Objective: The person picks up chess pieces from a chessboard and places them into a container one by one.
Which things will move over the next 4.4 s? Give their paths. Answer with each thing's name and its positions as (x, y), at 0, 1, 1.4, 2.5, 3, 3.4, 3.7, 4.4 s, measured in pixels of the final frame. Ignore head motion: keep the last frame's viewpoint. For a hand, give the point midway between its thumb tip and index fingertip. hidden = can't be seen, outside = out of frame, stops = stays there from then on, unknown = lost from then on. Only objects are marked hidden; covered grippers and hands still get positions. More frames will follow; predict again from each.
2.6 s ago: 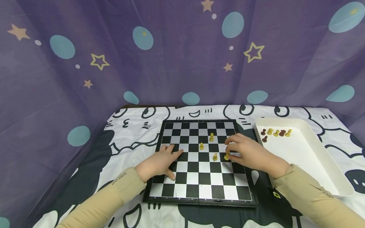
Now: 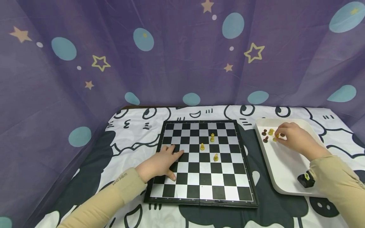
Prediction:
right hand: (272, 139) (269, 140) (269, 138) (263, 132) (253, 134) (245, 138) (240, 139) (228, 142)

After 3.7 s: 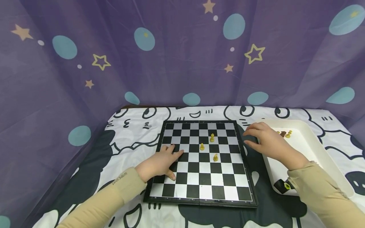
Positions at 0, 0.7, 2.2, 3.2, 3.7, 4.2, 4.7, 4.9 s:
tall yellow chess piece: (212, 137) (212, 137) (212, 137) (212, 138) (212, 137) (214, 137) (223, 140) (228, 140)
right hand: (240, 140) (227, 142) (209, 137) (208, 137) (209, 136) (211, 136) (221, 139) (226, 138)

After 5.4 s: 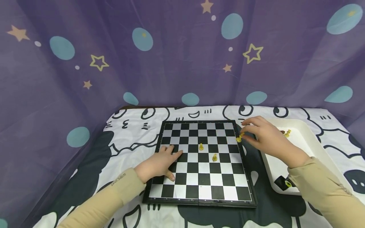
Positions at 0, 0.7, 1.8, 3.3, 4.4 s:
tall yellow chess piece: (240, 137) (266, 128) (279, 137) (277, 140) (277, 140)
right hand: (238, 136) (265, 127) (277, 135) (276, 136) (260, 136)

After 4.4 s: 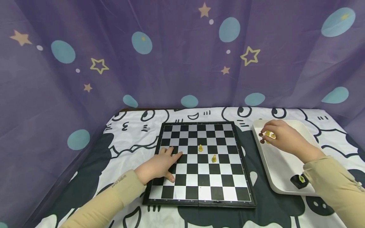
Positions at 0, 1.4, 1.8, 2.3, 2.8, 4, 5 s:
yellow chess pawn: (214, 159) (214, 159) (214, 159) (214, 159) (214, 159) (218, 155) (236, 150)
right hand: (258, 136) (213, 151) (211, 155) (211, 159) (211, 158) (215, 157) (234, 150)

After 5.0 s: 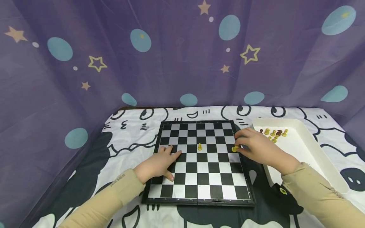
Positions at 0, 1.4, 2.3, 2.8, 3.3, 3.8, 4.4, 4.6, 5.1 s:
yellow chess pawn: (236, 149) (278, 132) (281, 138) stops
right hand: (233, 149) (275, 133) (279, 138) (278, 139) (278, 140) (278, 140) (277, 137) (274, 136) (263, 135)

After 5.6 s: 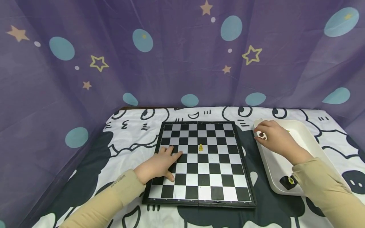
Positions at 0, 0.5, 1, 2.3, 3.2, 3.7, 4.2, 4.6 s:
yellow chess pawn: (201, 148) (201, 148) (201, 148) (201, 148) (200, 148) (201, 147) (202, 142) (207, 143)
right hand: (251, 136) (242, 137) (232, 137) (199, 144) (196, 146) (195, 146) (198, 142) (203, 144)

